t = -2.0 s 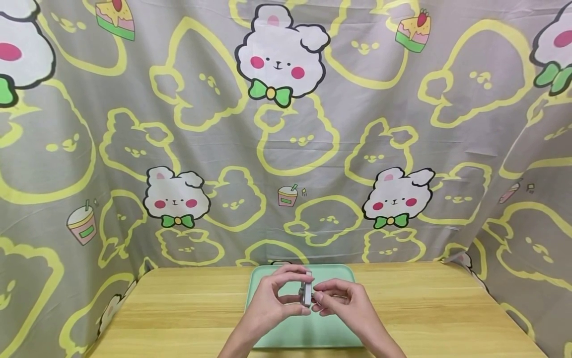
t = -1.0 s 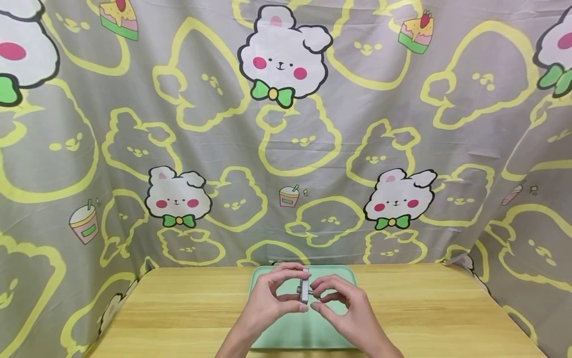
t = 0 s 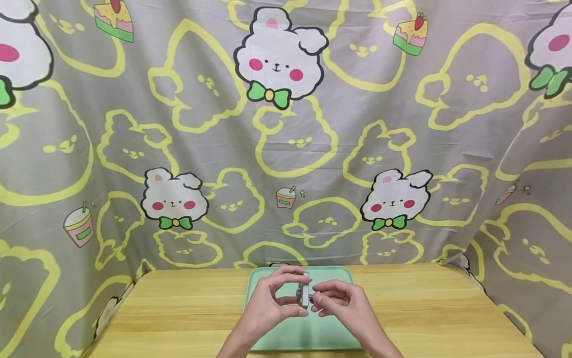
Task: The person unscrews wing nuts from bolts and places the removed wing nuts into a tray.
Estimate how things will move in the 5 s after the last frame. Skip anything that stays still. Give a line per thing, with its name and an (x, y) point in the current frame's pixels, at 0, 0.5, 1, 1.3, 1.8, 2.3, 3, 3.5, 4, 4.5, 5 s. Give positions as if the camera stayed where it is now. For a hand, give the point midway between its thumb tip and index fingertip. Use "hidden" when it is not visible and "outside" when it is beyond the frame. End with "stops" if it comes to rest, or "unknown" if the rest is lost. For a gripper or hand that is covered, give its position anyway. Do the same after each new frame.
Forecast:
right hand: (314, 294) (311, 298) (311, 302) (315, 292) (314, 293) (313, 298) (311, 307) (315, 288) (314, 294) (312, 298) (314, 309)

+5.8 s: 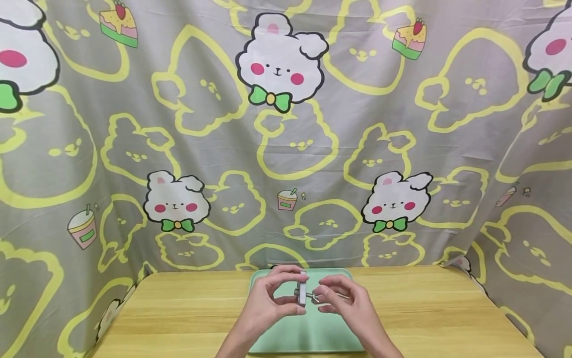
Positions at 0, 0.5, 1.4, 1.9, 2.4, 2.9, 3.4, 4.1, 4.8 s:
right hand: (320, 287) (315, 296) (311, 307) (317, 289) (315, 295) (313, 299) (312, 307) (314, 291) (314, 297)

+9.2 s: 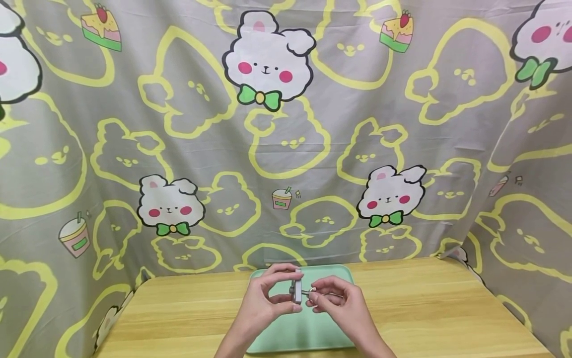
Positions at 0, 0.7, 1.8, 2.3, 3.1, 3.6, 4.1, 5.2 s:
right hand: (311, 293) (307, 304) (311, 294) (309, 298) (313, 287) (312, 292) (310, 296) (314, 286)

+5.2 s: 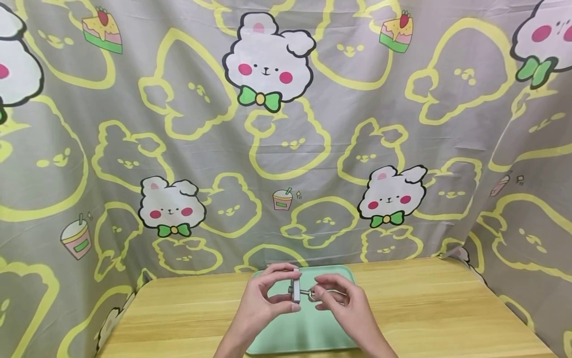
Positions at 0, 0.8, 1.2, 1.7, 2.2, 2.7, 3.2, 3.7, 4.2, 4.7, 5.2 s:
right hand: (315, 287) (310, 297) (310, 302) (313, 292) (313, 292) (311, 297) (311, 305) (315, 289) (313, 293) (312, 297) (312, 305)

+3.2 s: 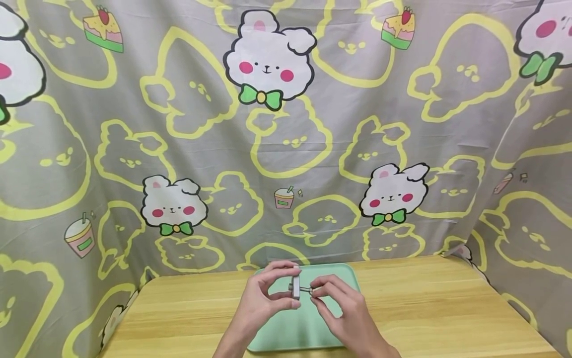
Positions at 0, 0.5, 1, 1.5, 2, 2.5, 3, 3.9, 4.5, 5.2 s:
right hand: (312, 304) (317, 288) (315, 291) (313, 295) (313, 303) (315, 289) (315, 294) (313, 304) (318, 285) (315, 291)

